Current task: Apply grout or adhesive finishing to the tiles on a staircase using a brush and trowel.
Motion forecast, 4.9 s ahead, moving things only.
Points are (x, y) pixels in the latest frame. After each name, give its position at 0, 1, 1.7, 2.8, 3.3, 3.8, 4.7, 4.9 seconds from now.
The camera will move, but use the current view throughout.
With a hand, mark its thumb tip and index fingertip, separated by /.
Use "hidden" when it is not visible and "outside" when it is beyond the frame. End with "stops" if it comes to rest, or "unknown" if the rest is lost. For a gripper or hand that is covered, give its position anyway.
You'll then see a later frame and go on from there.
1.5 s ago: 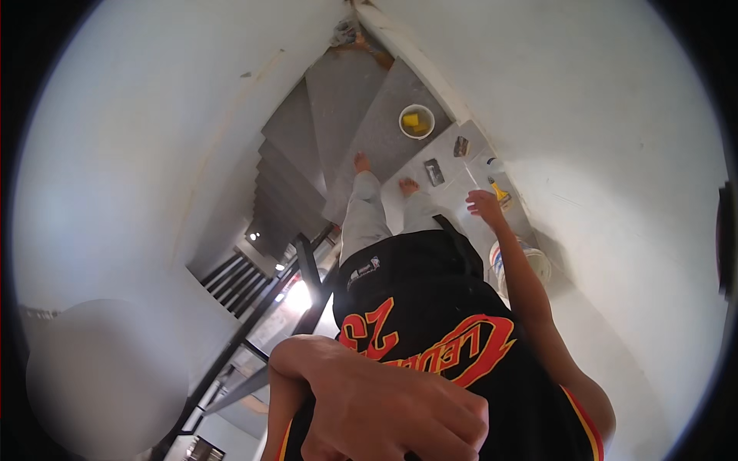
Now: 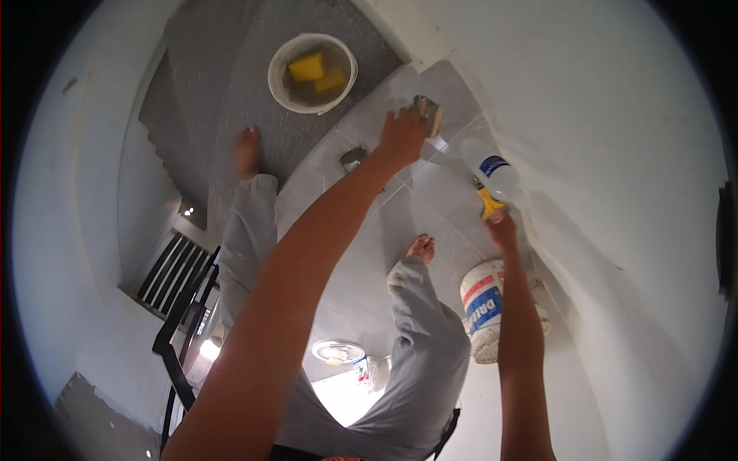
metal scraper with wooden grip: (427, 114) (440, 127) (165, 170) hidden (67, 95) (68, 87) (68, 79) hidden
yellow-handled brush: (489, 202) (481, 214) (466, 247) (313, 168) (262, 165) (276, 231) (342, 229) (265, 219)
white and blue bucket with sponges: (311, 73) (311, 73) (311, 73) (324, 93) (305, 98) (337, 137) (439, 161) (439, 161)
left hand: (415, 140)/(424, 114) (426, 118)/(428, 103) (158, 177)/(155, 169) (64, 108)/(76, 95) (78, 112)/(91, 101) (77, 102)/(89, 94) (84, 98)/(90, 97) (87, 91)/(97, 78)
right hand: (485, 218)/(492, 208) (478, 219)/(483, 210) (450, 249)/(468, 256) (337, 124)/(330, 141) (305, 137)/(304, 144) (334, 207)/(337, 209) (412, 222)/(401, 211) (310, 202)/(312, 203)

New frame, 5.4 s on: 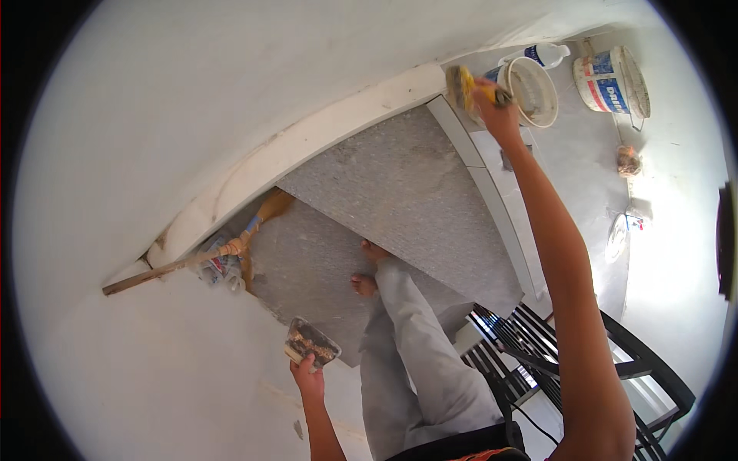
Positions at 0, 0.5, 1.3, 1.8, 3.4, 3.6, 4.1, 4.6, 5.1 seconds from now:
metal scraper with wooden grip: (311, 343) (298, 308) (370, 223) (444, 121) (377, 136) (465, 127) (450, 103) (446, 98) (421, 100)
yellow-handled brush: (475, 90) (379, 177) (468, 262) (449, 261) stops
left hand: (310, 354)/(299, 340) (302, 317)/(291, 289) (389, 246)/(363, 211) (302, 157)/(298, 131) (294, 151)/(279, 128) stops
right hand: (472, 89)/(475, 81) (370, 207)/(367, 183) (448, 260)/(458, 249) (450, 119)/(458, 114) (400, 134)/(404, 122) (465, 136)/(466, 134) (450, 110)/(455, 112) (448, 105)/(451, 113) (413, 102)/(421, 102)

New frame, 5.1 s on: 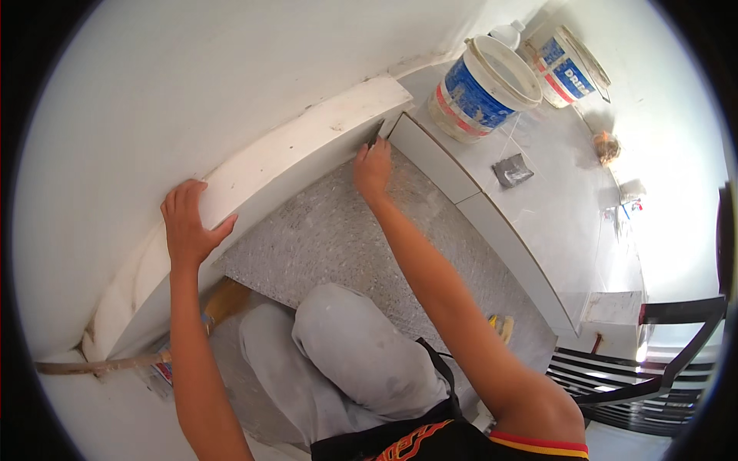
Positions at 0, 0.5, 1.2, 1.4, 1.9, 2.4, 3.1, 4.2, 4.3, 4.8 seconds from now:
metal scraper with wooden grip: (378, 135) (373, 154) (489, 214) (473, 214) (455, 212) (443, 183) (465, 230) (410, 267) (401, 264) (351, 276)
left hand: (227, 214)/(205, 181) (218, 222)/(197, 193) (224, 209)/(205, 183) (223, 210)/(203, 186) (224, 209)/(204, 186) (220, 210)/(201, 187) (227, 203)/(207, 180) (420, 289)/(410, 249) (413, 286)/(405, 247) (373, 290)/(362, 245)
right hand: (369, 140)/(378, 138) (373, 164)/(380, 160) (491, 224)/(495, 227) (482, 221)/(487, 222) (465, 219)/(468, 217) (450, 195)/(452, 198) (463, 221)/(470, 221) (408, 323)/(414, 285) (426, 336)/(428, 293) (494, 336)/(498, 329)

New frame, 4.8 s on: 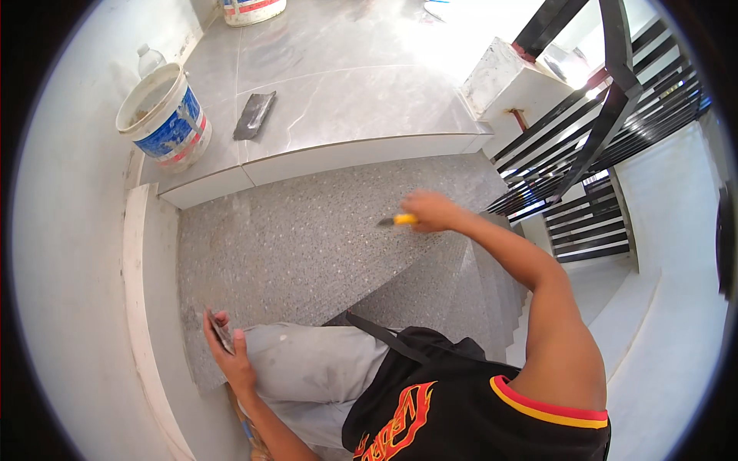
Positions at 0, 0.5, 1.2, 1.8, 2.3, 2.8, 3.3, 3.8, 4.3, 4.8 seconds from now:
metal scraper with wooden grip: (219, 334) (221, 382) (257, 455) (212, 409) (211, 453) (222, 428) (212, 438) (208, 447) outside (273, 435)
yellow-handled brush: (402, 219) (444, 162) (358, 221) (333, 245) (420, 180) (348, 175) (369, 158) (230, 223) (267, 204) (380, 89)
left hand: (237, 327)/(209, 307) (229, 388)/(236, 383) outside (207, 427)/(181, 383) outside/(186, 427) outside/(189, 390) (207, 460)/(187, 415) outside/(185, 424) outside (266, 447)/(245, 430)
right hand: (413, 223)/(411, 213) (446, 164)/(450, 157) (357, 227)/(352, 207) (333, 258)/(339, 231) (413, 189)/(416, 173) (334, 178)/(339, 173) (367, 152)/(369, 139) (244, 217)/(243, 214) (287, 201)/(290, 200) (371, 85)/(380, 85)

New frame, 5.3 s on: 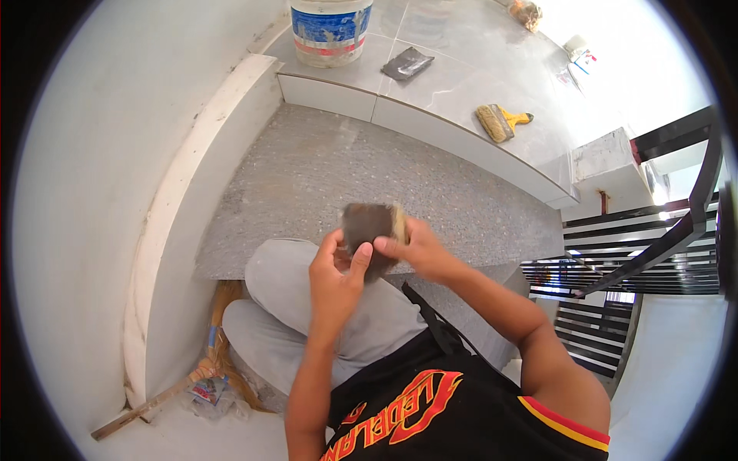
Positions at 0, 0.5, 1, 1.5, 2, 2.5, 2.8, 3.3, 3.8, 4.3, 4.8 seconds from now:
metal scraper with wooden grip: (372, 234) (434, 175) (444, 169) (453, 187) (447, 251) (448, 258) (471, 237) (432, 239) (436, 229) (401, 236) (384, 229)
left hand: (363, 242)/(351, 228) (178, 218)/(160, 196) (180, 213)/(161, 193) (178, 215)/(160, 198) (176, 212)/(157, 198) (174, 209)/(156, 196) (171, 214)/(153, 200) (175, 210)/(159, 195) stops
right hand: (380, 248)/(372, 217) (435, 167)/(444, 160) (445, 157)/(451, 145) (449, 188)/(456, 205) (443, 259)/(455, 265) (446, 264)/(453, 271) (471, 239)/(475, 239) (433, 238)/(434, 228) (434, 232)/(439, 222) (399, 230)/(412, 223) (380, 228)/(387, 216)

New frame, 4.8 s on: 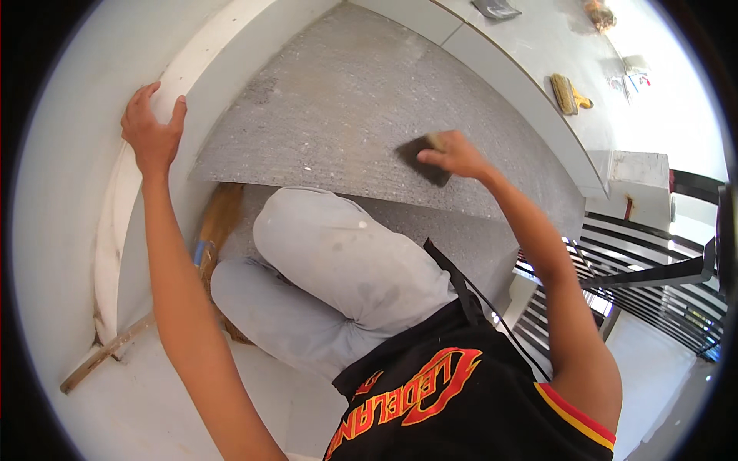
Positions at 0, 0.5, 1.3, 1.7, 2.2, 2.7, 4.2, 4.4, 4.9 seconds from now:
metal scraper with wooden grip: (424, 159) (458, 150) (458, 150) (458, 150) (454, 149) (452, 145) (428, 167) (376, 227) (227, 285)
yellow-handled brush: (570, 96) (570, 96) (570, 96) (570, 96) (570, 96) (570, 96) (570, 96) (570, 96) (552, 90)
left hand: (179, 95)/(158, 79) (181, 95)/(159, 79) (183, 95)/(160, 81) (187, 95)/(164, 80) (187, 93)/(161, 82) (186, 92)/(160, 83) (289, 245)/(276, 234) (366, 221)/(342, 193) (221, 279)/(221, 252)
right hand: (422, 157)/(431, 146) (441, 255)/(439, 251) (466, 392)/(460, 382) (502, 225)/(505, 219) (448, 151)/(478, 137) (451, 146)/(466, 142) (430, 157)/(432, 150) (376, 242)/(359, 208) (558, 90)/(575, 109)

